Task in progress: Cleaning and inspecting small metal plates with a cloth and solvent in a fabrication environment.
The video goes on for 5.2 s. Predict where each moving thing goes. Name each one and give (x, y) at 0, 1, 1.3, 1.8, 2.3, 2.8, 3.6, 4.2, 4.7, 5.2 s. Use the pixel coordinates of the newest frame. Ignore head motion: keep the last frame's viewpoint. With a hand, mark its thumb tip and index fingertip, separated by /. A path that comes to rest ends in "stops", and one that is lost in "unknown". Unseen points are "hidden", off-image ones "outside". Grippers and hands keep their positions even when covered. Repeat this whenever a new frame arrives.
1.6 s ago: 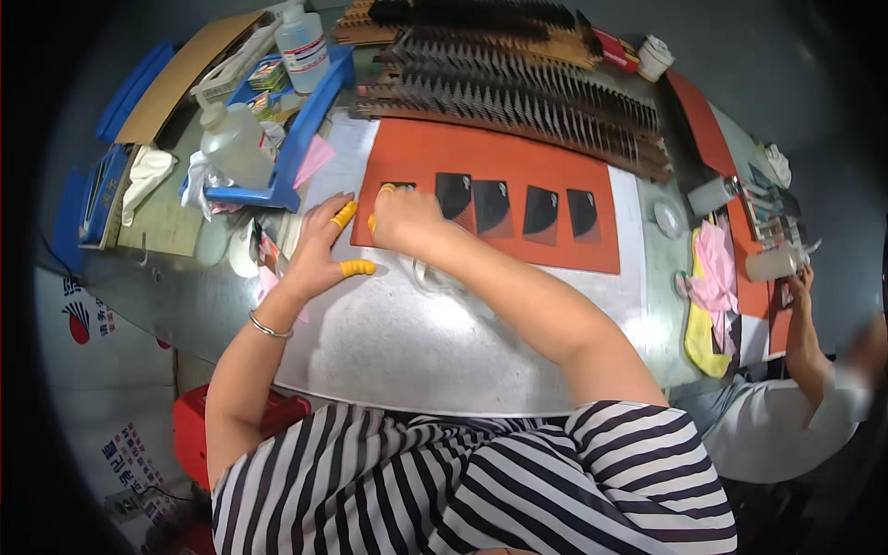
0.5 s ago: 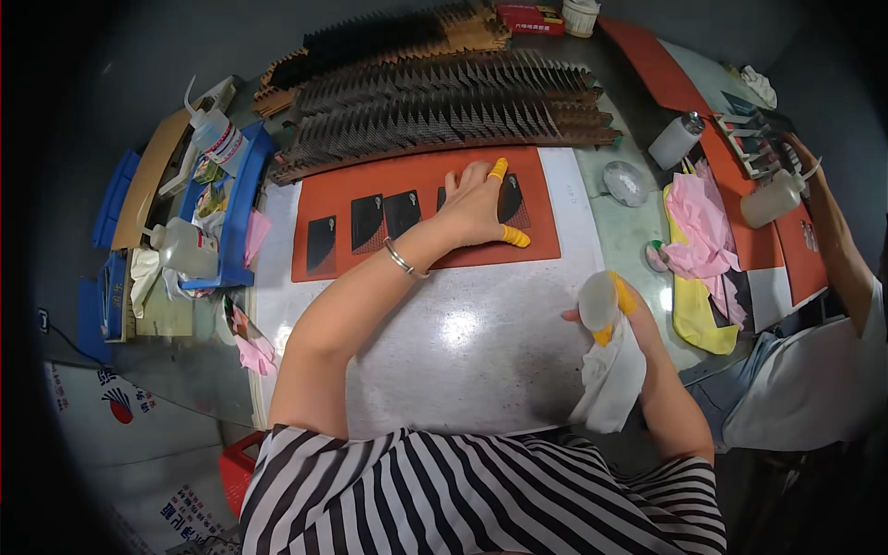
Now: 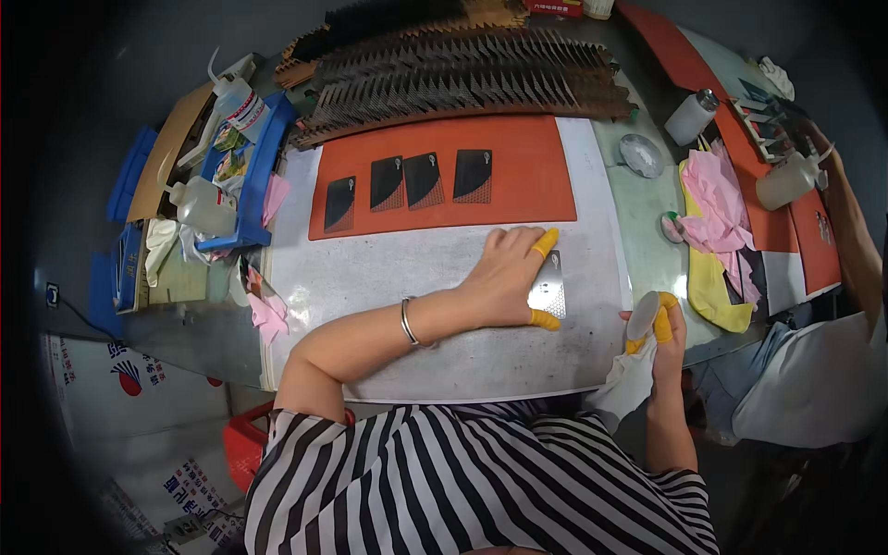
white wiping cloth with round pad: (631, 364) (626, 369) (633, 370) (634, 369) (637, 370) (645, 355) (603, 279) (580, 275) (628, 259) (589, 319)
small metal plate: (423, 180) (426, 176) (423, 272) (414, 287) stops
small metal plate: (387, 183) (387, 183) (387, 183) (379, 222) (377, 302) stops
small metal plate: (340, 204) (340, 204) (340, 204) (340, 204) (336, 206) (321, 313) stops
left hand: (547, 317)/(552, 230) (430, 209)/(423, 137) (432, 310)/(433, 221) (388, 258)/(381, 177) (343, 232)/(333, 166) (326, 300)/(313, 245) (338, 209)/(317, 187) (350, 213)/(334, 192) (363, 239)/(344, 201) (538, 376)/(531, 330)
right hand: (658, 308)/(649, 299) (660, 303)/(650, 293) (662, 311)/(652, 300) (665, 300)/(659, 290) (669, 305)/(662, 292) (670, 271)/(656, 265) (611, 182)/(605, 182) (604, 182)/(592, 187) (651, 171)/(636, 176) (527, 251)/(541, 236)

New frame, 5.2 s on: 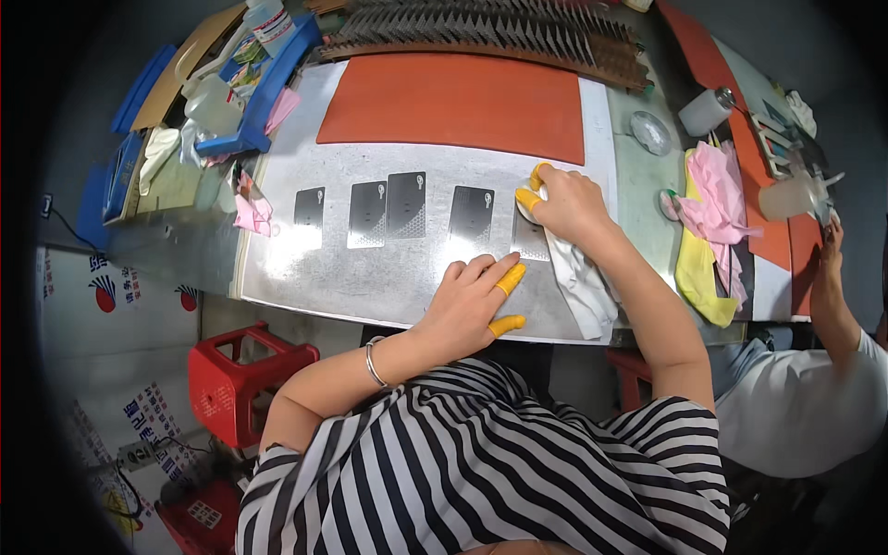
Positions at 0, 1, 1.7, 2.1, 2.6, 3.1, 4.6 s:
white wiping cloth with round pad: (576, 277) (512, 285) (505, 337) (461, 259) (454, 303) (416, 270) (381, 324)
left hand: (514, 323)/(516, 273) (458, 319)/(455, 270) (368, 255)/(355, 204) (393, 294)/(381, 247) (405, 308)/(396, 257) (366, 293)/(349, 257) (294, 277)/(282, 253)
right hand: (526, 196)/(542, 186) (477, 189)/(499, 184) (458, 269)/(479, 254) (417, 174)/(436, 167) (410, 213)/(435, 210) (365, 196)/(383, 183) (318, 268)/(329, 254)

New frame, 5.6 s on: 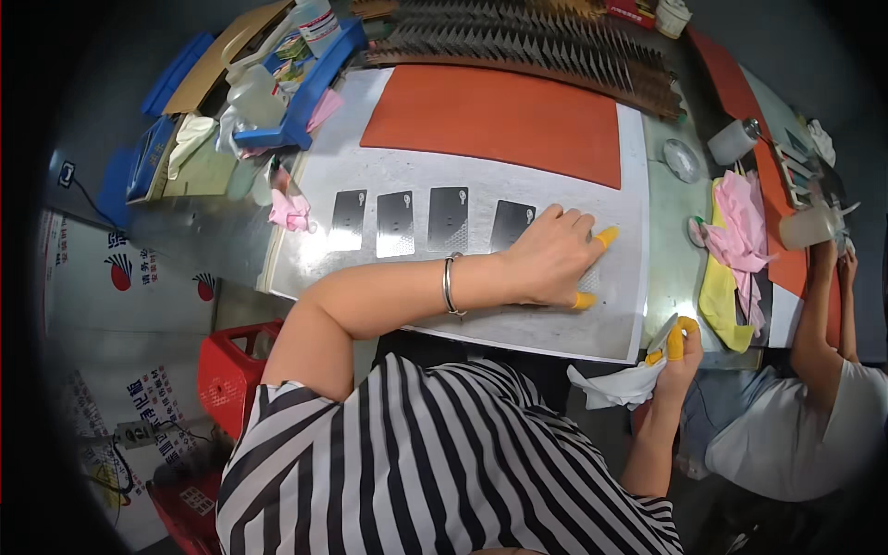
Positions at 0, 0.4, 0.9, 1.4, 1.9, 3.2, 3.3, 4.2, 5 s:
white wiping cloth with round pad: (624, 382) (627, 380) (623, 377) (620, 379) (623, 379) (634, 379) (623, 383) (345, 94) (302, 77)
small metal plate: (590, 264) (574, 252) stops
small metal plate: (511, 226) (519, 240) (514, 241) (514, 244) (507, 236) stops
small metal plate: (447, 219) (447, 219) (447, 219) (447, 219) (457, 238) (447, 226) stops
left hand: (580, 300)/(596, 241) (523, 284)/(534, 200) (512, 281)/(527, 204) (504, 278)/(520, 203) (458, 264)/(476, 203) (356, 261)/(357, 181) (352, 267)/(356, 188) (274, 116)/(236, 105) (284, 106)/(261, 101)
right hand: (671, 328)/(672, 322) (673, 333)/(675, 323) (669, 329)/(670, 323) (668, 331)/(667, 326) (669, 331)/(670, 322) (684, 331)/(683, 321) (680, 332)/(676, 322) (338, 11)/(321, 28) (283, 15)/(267, 23)

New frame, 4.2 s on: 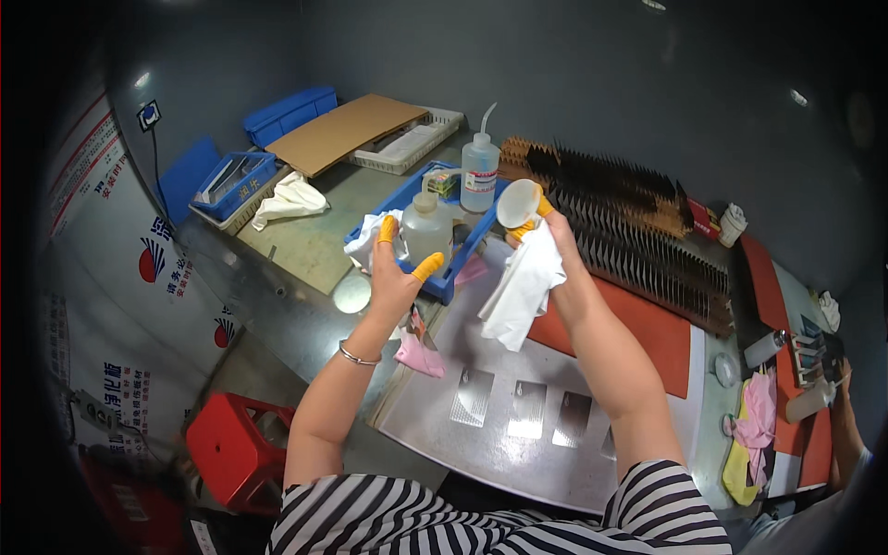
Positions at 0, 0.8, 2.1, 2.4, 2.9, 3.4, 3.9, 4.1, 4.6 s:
white wiping cloth with round pad: (520, 277) (493, 245) (704, 522) (706, 521) (658, 497) (639, 512) (630, 483) (615, 482) (619, 511)
left hand: (438, 259)/(396, 220) (439, 247)/(412, 225) (728, 451)/(735, 451) (740, 439)/(746, 432) (611, 508)/(629, 476) (610, 512)/(624, 476) (584, 494)/(598, 462) (584, 498)/(596, 464) (545, 476)/(555, 445)
right hand: (539, 193)/(516, 199) (493, 166)/(475, 164) (712, 479)/(719, 478) (717, 478)/(722, 476) (656, 434)/(663, 430) (635, 450)/(648, 449) (625, 416)/(637, 415) (613, 408)/(625, 408) (595, 457)/(607, 452)

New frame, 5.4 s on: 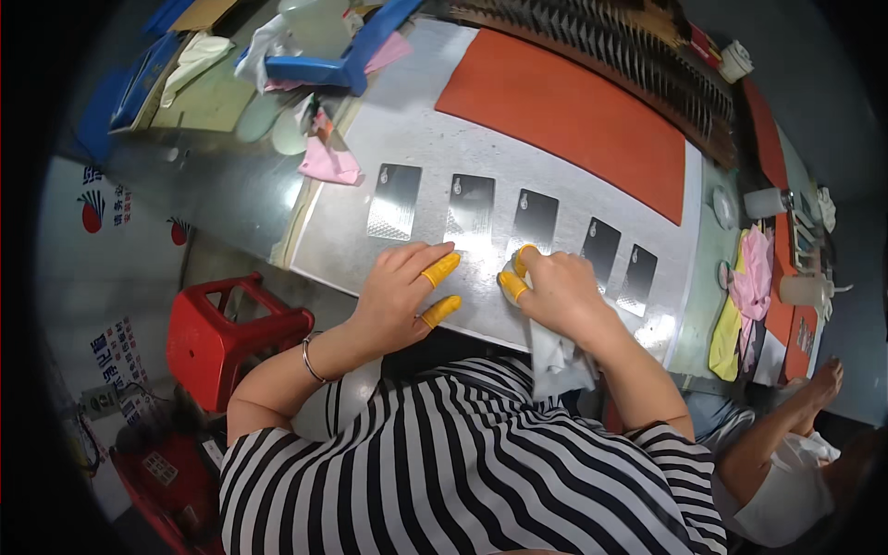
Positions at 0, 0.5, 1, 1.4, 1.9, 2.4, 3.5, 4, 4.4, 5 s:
white wiping cloth with round pad: (555, 354) (502, 323) (453, 257) (449, 322) (511, 286) (505, 306) (476, 346) (544, 331) (597, 325) (632, 361)
left hand: (452, 302)/(456, 260) (448, 306)/(448, 269) (384, 278)/(379, 247) (369, 267)/(362, 239) (449, 311)/(451, 267) (456, 312)/(450, 272) (374, 266)/(366, 237) (495, 319)/(505, 281) (538, 336)/(560, 303) (578, 347)/(600, 317)
right hand: (509, 272)/(525, 264) (459, 222)/(482, 218) (406, 166)/(424, 158) (394, 244)/(409, 231) (481, 188)/(499, 181) (471, 203)/(491, 196) (410, 294)/(421, 274) (521, 229)/(539, 224) (591, 235)/(605, 234) (628, 279)/(639, 276)

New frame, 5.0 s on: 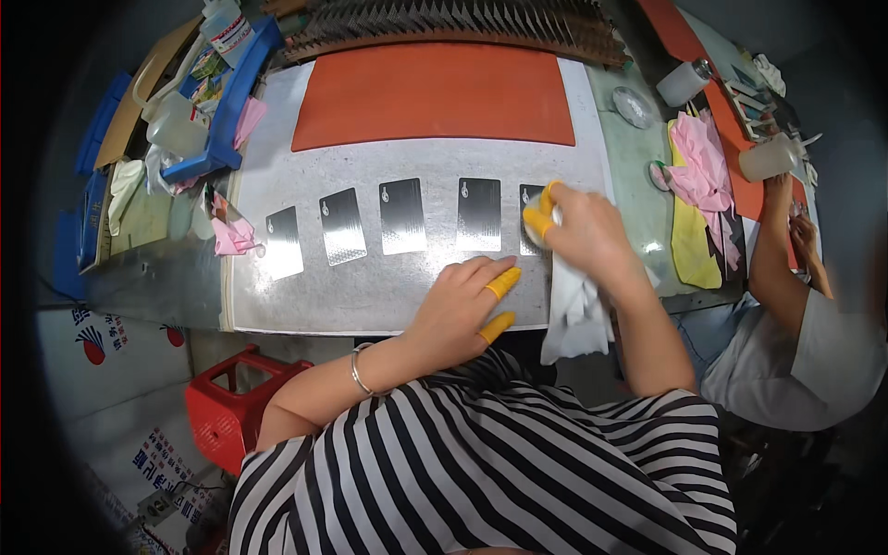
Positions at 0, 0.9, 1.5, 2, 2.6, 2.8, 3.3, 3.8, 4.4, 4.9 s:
white wiping cloth with round pad: (574, 305) (608, 332) (614, 326) (611, 328) (611, 330) (610, 331) (602, 337) (604, 338) (607, 334) (610, 331)
small metal plate: (533, 222) (533, 222) (533, 222) (550, 206) (607, 117) (613, 23) hidden hidden hidden hidden
small metal plate: (479, 214) (484, 234) (580, 23) hidden hidden hidden hidden hidden hidden hidden
small metal plate: (402, 215) (402, 215) (402, 215) (402, 215) (402, 215) (402, 215) (402, 215) (408, 226) (607, 26) hidden
left hand: (502, 311)/(510, 272) (485, 272)/(494, 193) (586, 47)/(582, 4) (556, 239)/(563, 149) (607, 153)/(609, 90) (610, 50)/(615, 8) (562, 77)/(565, 4) (419, 266)/(406, 179) (608, 53)/(605, 6) (511, 71)/outside
right hand: (533, 222)/(549, 214) (609, 285)/(620, 278) (612, 301)/(626, 289) (619, 291)/(629, 284) (617, 286)/(629, 280) (617, 289)/(629, 281) (617, 293)/(626, 283) (624, 286)/(631, 282) stops

